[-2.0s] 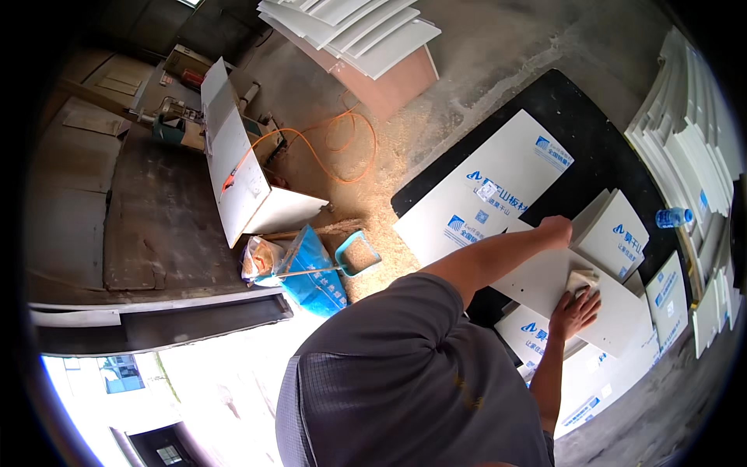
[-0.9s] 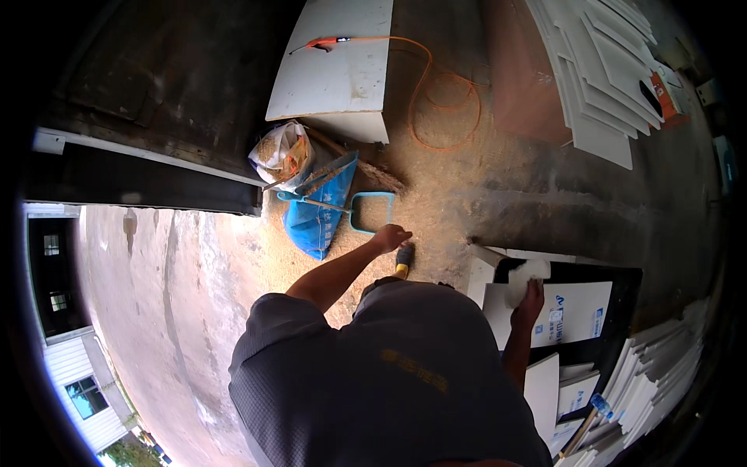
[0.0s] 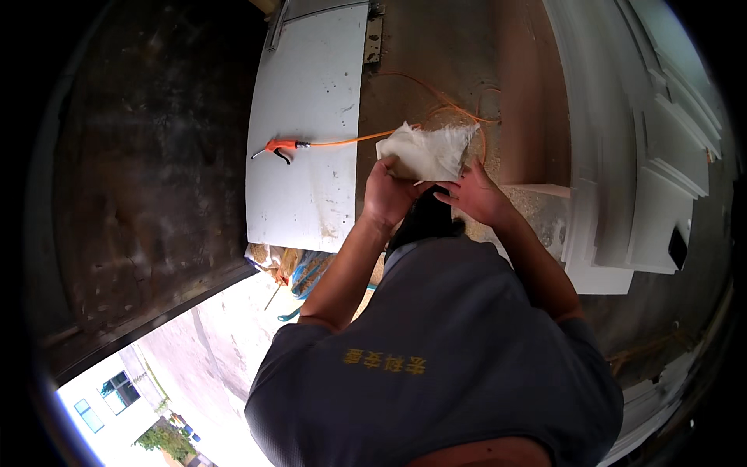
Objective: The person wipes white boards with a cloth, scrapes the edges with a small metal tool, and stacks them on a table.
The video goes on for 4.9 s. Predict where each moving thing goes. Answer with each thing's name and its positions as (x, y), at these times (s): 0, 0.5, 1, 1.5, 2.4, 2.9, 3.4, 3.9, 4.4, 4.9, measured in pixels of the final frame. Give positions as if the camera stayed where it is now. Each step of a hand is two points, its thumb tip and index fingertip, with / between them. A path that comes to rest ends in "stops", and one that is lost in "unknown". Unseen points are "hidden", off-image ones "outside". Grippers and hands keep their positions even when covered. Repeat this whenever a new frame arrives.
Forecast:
off-white wiping cloth: (427, 152) (392, 66) outside outside hidden hidden hidden hidden hidden hidden
left hand: (392, 156)/(414, 145) (392, 54)/(398, 62) outside outside outside outside outside outside outside outside
right hand: (475, 158)/(446, 160) (427, 45)/(421, 55) outside outside outside outside outside outside outside outside

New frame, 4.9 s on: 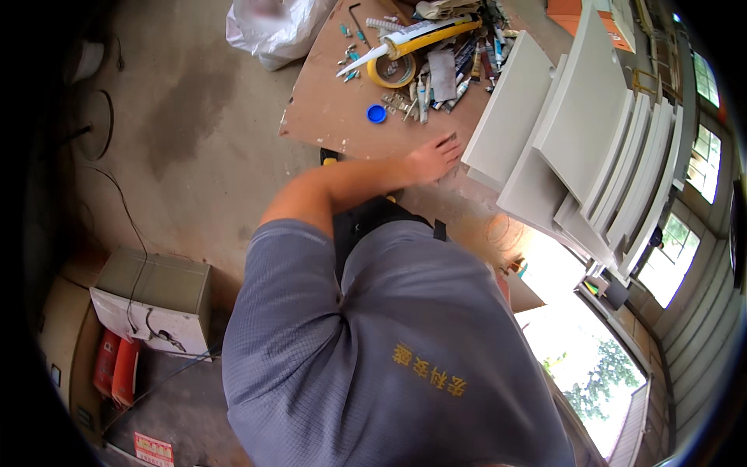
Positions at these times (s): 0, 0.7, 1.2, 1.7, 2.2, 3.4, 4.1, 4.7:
off-white wiping cloth: hidden (496, 281) (517, 312) (548, 324) (556, 315) (581, 299) (591, 271) (597, 267)
small flat metal scraper blade: (456, 146) (505, 258) (546, 305) (553, 325) (562, 315) (587, 307) (586, 303) (599, 283)
left hand: (441, 169)/(456, 154) (505, 251)/(510, 235) (552, 290)/(550, 289) (551, 317)/(546, 317) (558, 311)/(558, 310) (582, 301)/(578, 301) (590, 272)/(591, 271) (601, 262)/(599, 264)
right hand: (484, 283)/(479, 273) (495, 291)/(495, 277) (525, 307)/(529, 302) (549, 323)/(551, 324) (558, 314)/(559, 314) (584, 305)/(585, 306) (585, 303)/(585, 302) (597, 283)/(598, 282)

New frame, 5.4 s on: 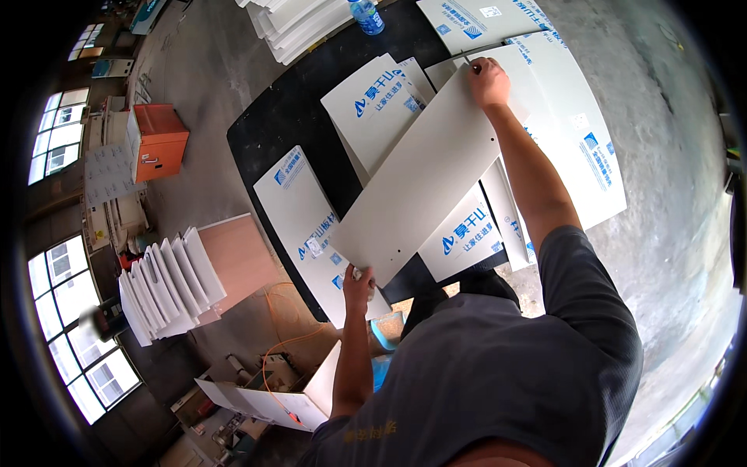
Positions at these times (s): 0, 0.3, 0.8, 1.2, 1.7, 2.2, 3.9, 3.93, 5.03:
long white board with drilled holes: (423, 177) (422, 176) (427, 181) (429, 178) (428, 181) (426, 184) (394, 214) (391, 218) (380, 230)
small flat metal scraper blade: (470, 63) (470, 66) (416, 112) (477, 48) (469, 57) (465, 59) (362, 207) (374, 177) (463, 107)
left hand: (371, 268)/(363, 260) (373, 271)/(365, 261) (374, 274)/(366, 263) (374, 273)/(365, 262) (374, 275)/(364, 264) (369, 275)/(354, 263) (357, 274)/(359, 246) (357, 275)/(359, 246) (361, 203)/(363, 201)
right hand: (473, 67)/(473, 65) (471, 67)/(471, 65) (422, 121)/(421, 120) (473, 59)/(473, 59) (467, 68)/(466, 66) (471, 64)/(471, 62) (365, 213)/(364, 210) (382, 190)/(382, 187) (457, 121)/(465, 116)

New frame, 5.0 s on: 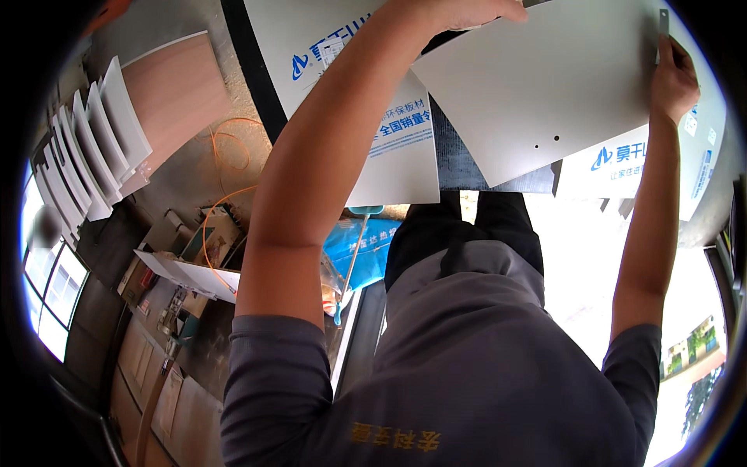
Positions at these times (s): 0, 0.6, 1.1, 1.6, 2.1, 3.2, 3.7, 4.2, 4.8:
off-white wiping cloth: hidden (410, 113) (449, 146) (464, 170) (492, 84) (600, 32) (639, 92) hidden hidden
long white board with drilled holes: (543, 82) (548, 76) (573, 70) (577, 73) (614, 73) (635, 47) (640, 53) stops
small flat metal scraper blade: (664, 28) (654, 19) (416, 68) (600, 44) (684, 63) (691, 96) (707, 130) hidden hidden
left hand: (512, 13)/(502, 12) (443, 117)/(434, 92) (479, 153)/(462, 111) (489, 180)/(477, 139) (491, 79)/(476, 16) (609, 20)/(596, 9) (643, 96)/(632, 72) (602, 51)/(603, 2) (611, 60)/(607, 9)
right hand: (661, 36)/(664, 38) (654, 30)/(657, 27) (473, 71)/(463, 60) (496, 65)/(492, 54) (685, 67)/(684, 66) (693, 108)/(692, 103) (693, 129)/(696, 114) unknown

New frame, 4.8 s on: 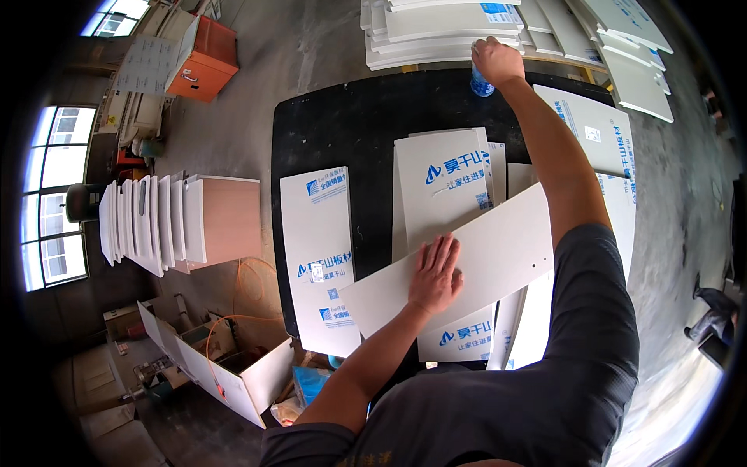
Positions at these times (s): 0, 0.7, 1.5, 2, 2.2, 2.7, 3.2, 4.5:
off-white wiping cloth: (509, 47) (502, 52) (464, 232) (465, 220) (499, 194) (448, 232) (422, 239) (489, 327)
long white board with drilled holes: (465, 259) (465, 259) (465, 259) (465, 259) (465, 259) (465, 259) (452, 275) (442, 281)
blue plastic bottle: (482, 77) (492, 87) hidden hidden hidden hidden hidden (495, 91)
left hand: (459, 275)/(455, 242) (459, 275)/(455, 243) (455, 275)/(446, 239) (460, 277)/(442, 239) (462, 277)/(445, 239) (453, 279)/(434, 239) (342, 300)/(355, 288) (371, 311)/(368, 290)
right hand: (473, 50)/(482, 51) (489, 58)/(496, 59) (461, 234)/(464, 214) (473, 223)/(482, 191) (486, 205)/(508, 176) (451, 238)/(463, 204) (407, 251)/(424, 220) (496, 321)/(492, 305)

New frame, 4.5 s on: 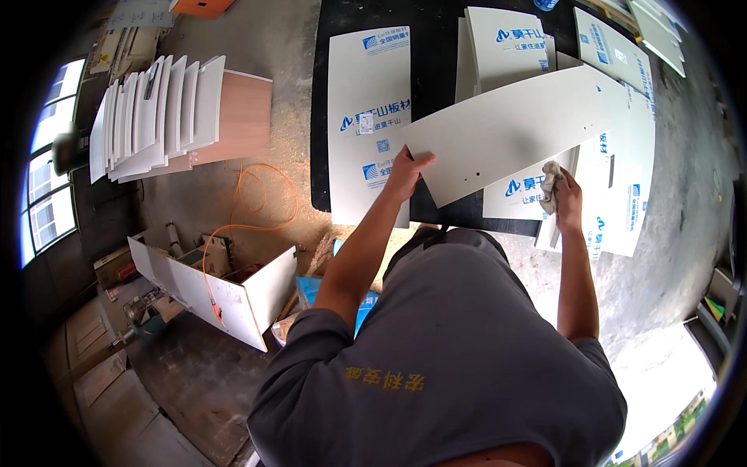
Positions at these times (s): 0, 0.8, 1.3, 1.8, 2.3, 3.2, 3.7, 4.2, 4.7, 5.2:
off-white wiping cloth: (550, 187) (592, 247) (614, 289) (629, 282) (602, 272) (619, 225) (609, 221) (599, 257) (574, 294) (561, 196)
long white board with drilled holes: (511, 128) (579, 228) (645, 202) (656, 205) (627, 182) (638, 171) stops
small flat metal scraper blade: hidden hidden hidden (633, 182) (633, 182) (603, 196) (597, 195) (589, 175) (589, 180) (435, 198)
left hand: (435, 154)/(427, 138) (516, 256)/(545, 216) (620, 226)/(627, 196) (637, 244)/(639, 223) (575, 188)/(593, 175) (572, 180)/(576, 177) (570, 180)/(573, 177) (580, 194)/(584, 188) (579, 168)/(583, 162) (431, 214)/(426, 211)
right hand: (558, 179)/(551, 166) (592, 260)/(583, 234) (651, 288)/(640, 251) (646, 271)/(644, 256) (610, 259)/(606, 258) (632, 214)/(620, 205) (619, 223)/(610, 211) (603, 265)/(602, 252) (578, 299)/(574, 289) (567, 202)/(568, 189)

